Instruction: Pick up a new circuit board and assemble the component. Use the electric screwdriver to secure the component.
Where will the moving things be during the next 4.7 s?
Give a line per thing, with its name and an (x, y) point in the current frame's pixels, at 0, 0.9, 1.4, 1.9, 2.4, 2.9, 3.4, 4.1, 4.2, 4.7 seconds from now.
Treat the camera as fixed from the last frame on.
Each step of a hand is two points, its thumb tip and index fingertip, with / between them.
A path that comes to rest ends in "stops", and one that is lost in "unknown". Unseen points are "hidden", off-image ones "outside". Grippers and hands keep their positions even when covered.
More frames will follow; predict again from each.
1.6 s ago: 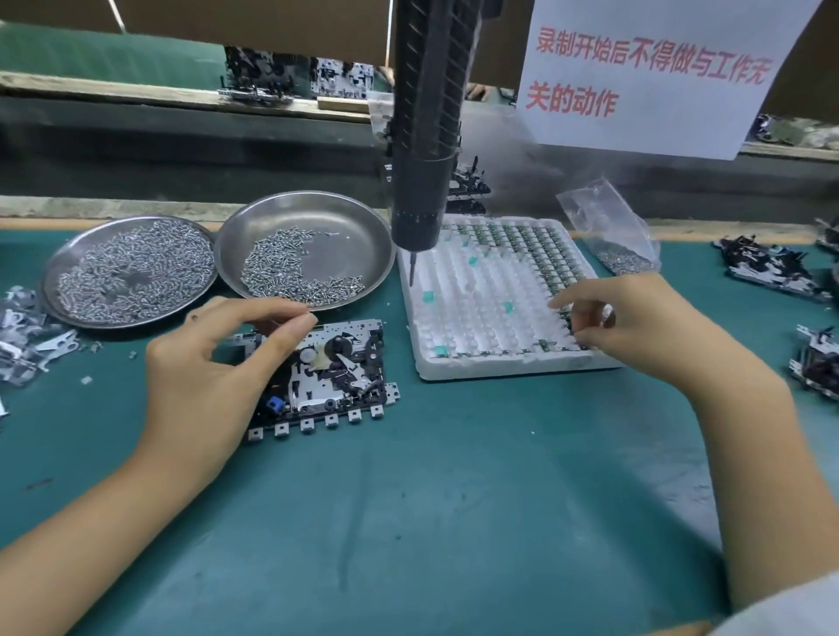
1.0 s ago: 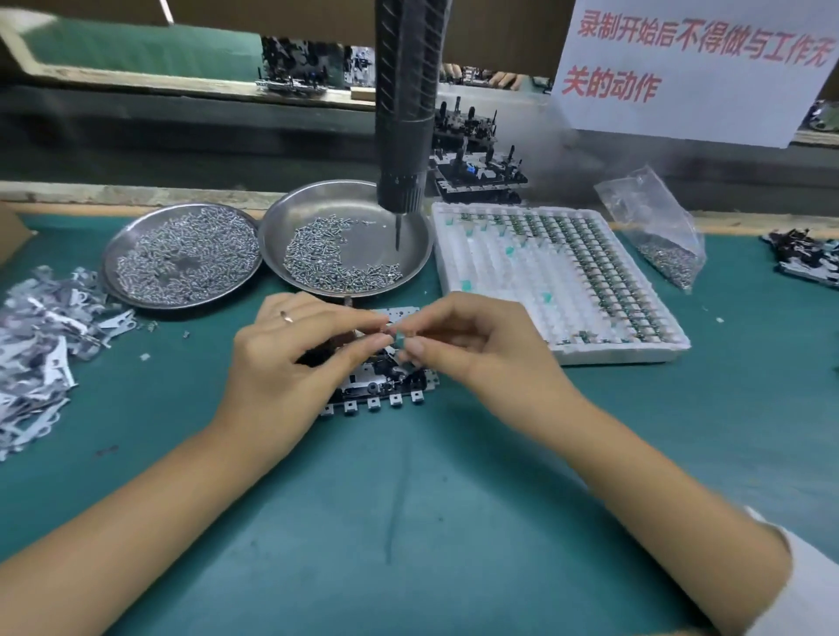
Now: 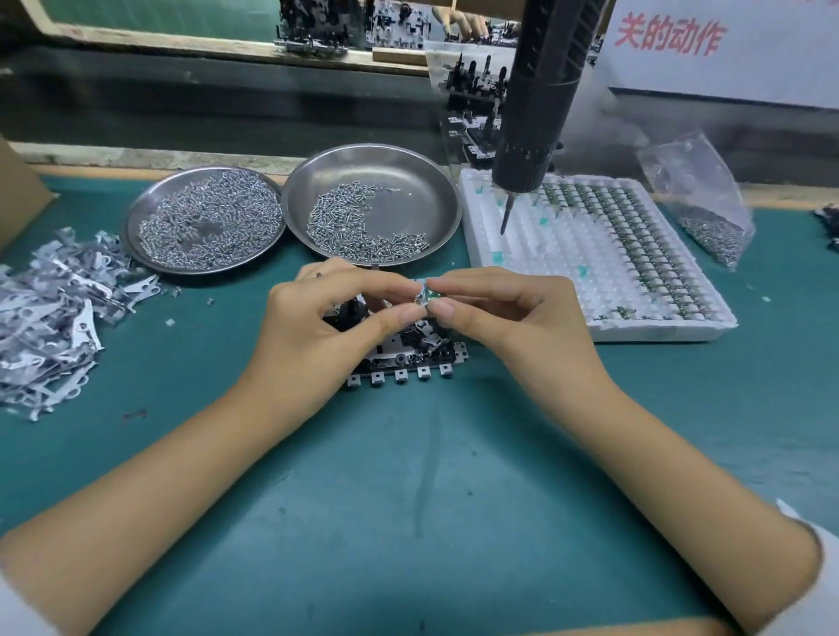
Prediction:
black electric screwdriver: (541, 79) (541, 79) (541, 79) (541, 79) (541, 79) (424, 27) (430, 97) (444, 146) (443, 147) (429, 146)
small green and silver component: (427, 296) (408, 317) (394, 336) (380, 355) stops
left hand: (423, 305)/(422, 277) (417, 322)/(412, 257) (328, 275)/(351, 272) (383, 365)/(392, 315) (387, 365)/(394, 328) (392, 364)/(401, 334) (389, 365)/(397, 336) stops
right hand: (435, 308)/(428, 277) (413, 324)/(401, 299) (391, 351)/(383, 341) (390, 356)/(378, 336) (410, 337)/(386, 314) (386, 21)/outside (352, 91)/(403, 63) (383, 162)/(430, 126) (383, 160)/(431, 122) (371, 114)/(420, 103)

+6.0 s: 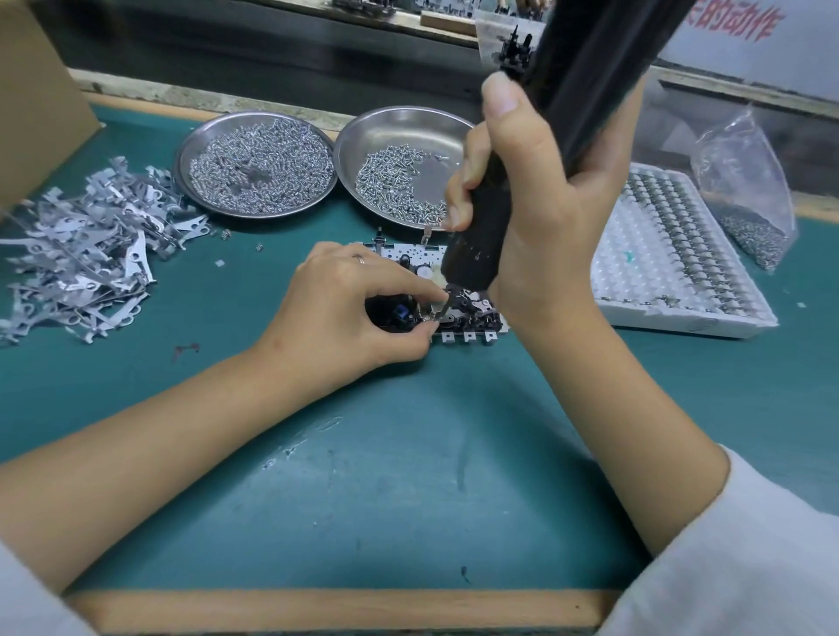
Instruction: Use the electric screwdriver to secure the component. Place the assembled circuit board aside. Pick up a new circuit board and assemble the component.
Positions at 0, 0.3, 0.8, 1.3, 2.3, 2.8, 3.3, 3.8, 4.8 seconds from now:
black electric screwdriver: (561, 105) (553, 112) outside stops
black and silver mechanism board: (433, 295) (433, 295) (433, 295) (436, 312) outside outside outside hidden hidden
black and silver mechanism board: hidden hidden hidden (582, 117) (582, 117) (599, 105) outside (431, 313) (406, 308)
left hand: (439, 325)/(450, 297) (437, 326)/(450, 298) (430, 259)/(436, 238) (319, 180)/(357, 176) (415, 130)/(414, 115) (593, 126)/(579, 96) (499, 35)/(483, 6) (387, 363)/(347, 325) (157, 218)/(148, 225)
right hand: (472, 88)/(527, 73) (472, 110)/(518, 92) (645, 144)/(693, 103) (369, 373)/(368, 339) (488, 267)/(471, 231) (522, 247)/(504, 193) (518, 255)/(505, 198) (514, 274)/(495, 234) (426, 356)/(414, 306)

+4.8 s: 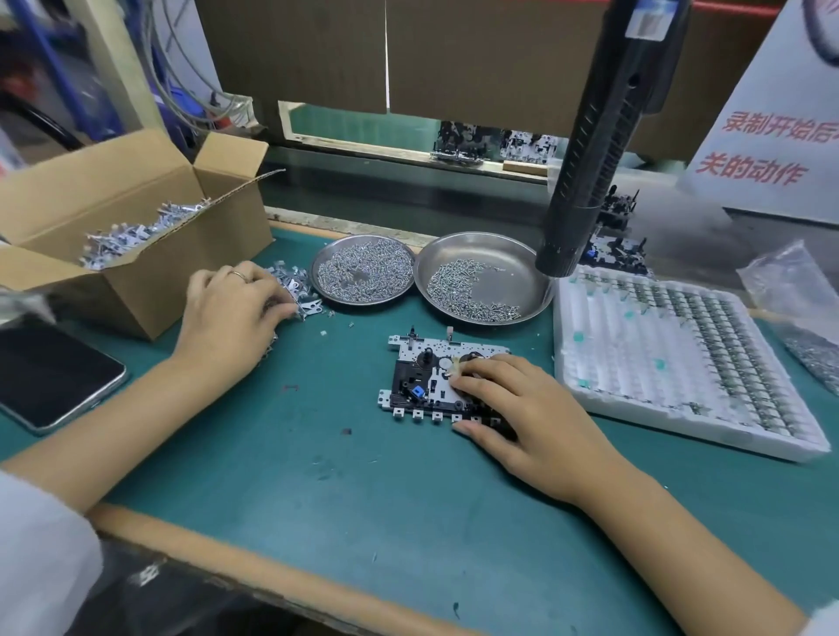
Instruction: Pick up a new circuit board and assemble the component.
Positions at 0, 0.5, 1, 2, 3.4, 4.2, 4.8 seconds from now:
flat silver metal lever: hidden (295, 279) (448, 345) hidden hidden hidden hidden
left hand: (292, 302)/(285, 305) (297, 279)/(296, 290) (451, 337)/(450, 341) (354, 270)/(347, 284) (450, 377)/(445, 377) (448, 391)/(445, 390) (443, 388)/(440, 385)
right hand: (456, 422)/(454, 381) (457, 410)/(455, 375) (477, 372)/(475, 327) (505, 359)/(508, 317) (472, 378)/(460, 362) (461, 396)/(462, 395) (460, 380)/(469, 367)

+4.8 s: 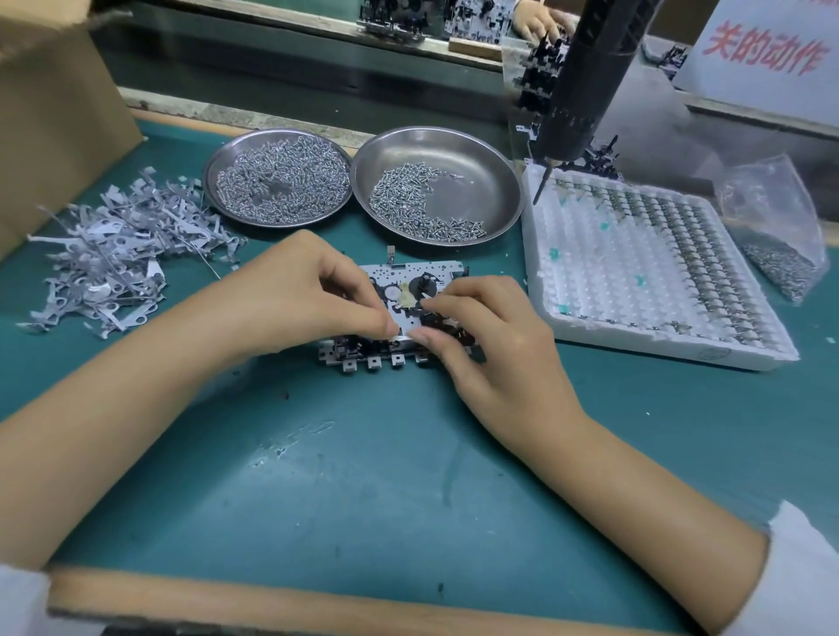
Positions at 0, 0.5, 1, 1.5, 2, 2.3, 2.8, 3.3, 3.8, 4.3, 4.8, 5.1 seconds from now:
left hand: (405, 330)/(400, 327) (392, 258)/(378, 254) (292, 190)/(294, 190) (277, 153)/(281, 159) (332, 174)/(337, 165) (386, 218)/(387, 191) (403, 220)/(401, 178) (455, 241)/(450, 194) (448, 239)/(441, 198) (435, 228)/(427, 187) stops
right hand: (424, 318)/(433, 300) (472, 278)/(456, 291) (463, 285)/(450, 303) (458, 284)/(440, 290) (437, 229)/(443, 228) (444, 222)/(438, 209) (453, 198)/(450, 181) (465, 216)/(448, 216) (462, 215)/(436, 223) (455, 220)/(432, 218) (454, 211)/(427, 221) (454, 200)/(416, 219)

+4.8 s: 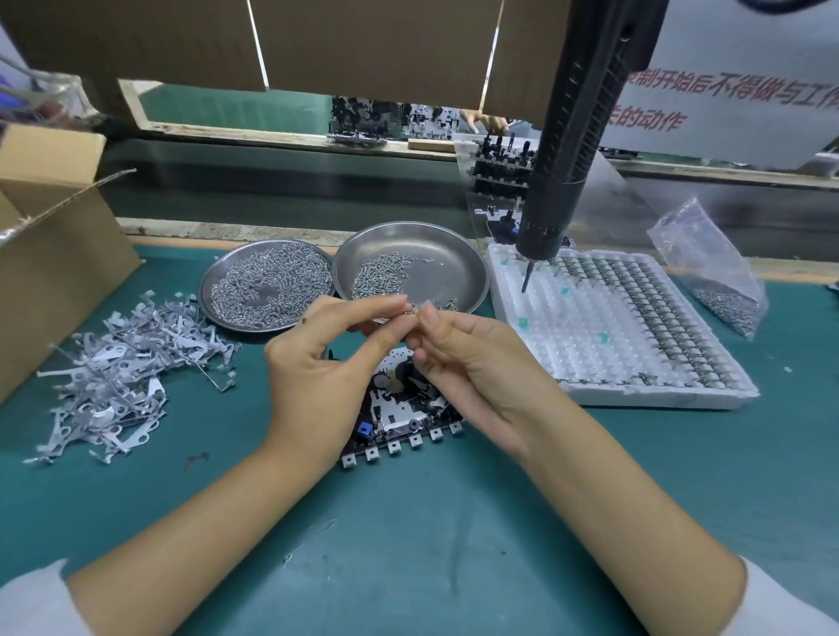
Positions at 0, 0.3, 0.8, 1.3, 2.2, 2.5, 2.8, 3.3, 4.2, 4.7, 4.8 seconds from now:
small green and silver component: hidden hidden hidden hidden (664, 347) (516, 333) (444, 340) (442, 336) (412, 387) (406, 401) (405, 404)
left hand: (408, 321)/(396, 291) (410, 321)/(398, 292) (413, 325)/(407, 294) (400, 312)/(409, 289) (414, 323)/(411, 302) (425, 333)/(422, 306) (430, 338)/(439, 314) (438, 345)/(443, 323) (397, 366)/(403, 330) (352, 348)/(374, 350) (360, 360)/(379, 357)
right hand: (424, 309)/(402, 319) (423, 299)/(392, 317) (421, 309)/(406, 323) (509, 315)/(505, 322) (696, 349)/(658, 343) (508, 331)/(508, 328) (446, 350)/(444, 324) (448, 342)/(441, 322) (418, 395)/(407, 369) (404, 425)/(394, 418) (405, 428)/(393, 419)

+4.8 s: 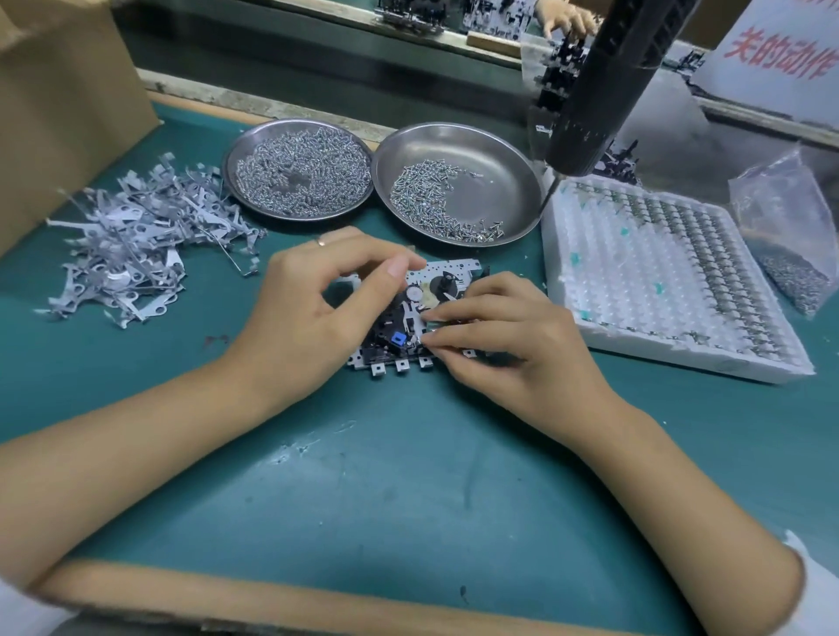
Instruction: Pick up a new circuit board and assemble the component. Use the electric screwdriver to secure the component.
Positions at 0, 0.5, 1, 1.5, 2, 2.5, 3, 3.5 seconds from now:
black electric screwdriver: (623, 59) (623, 59) (670, 41) outside (593, 97) (588, 106) (585, 115) (595, 113)
small green and silver component: (441, 319) (431, 333) stops
left hand: (405, 261)/(425, 262) (432, 349)/(440, 296) (440, 347)/(447, 319) (443, 348)/(450, 320) (440, 351)/(441, 324) (441, 349)/(441, 324) (437, 351)/(440, 325) (441, 350)/(447, 322)
right hand: (436, 344)/(424, 334) (444, 340)/(427, 325) (617, 81)/(742, 15) outside (495, 106)/(553, 82) (485, 123)/(544, 90) (476, 124)/(528, 100) (499, 125)/(543, 102)

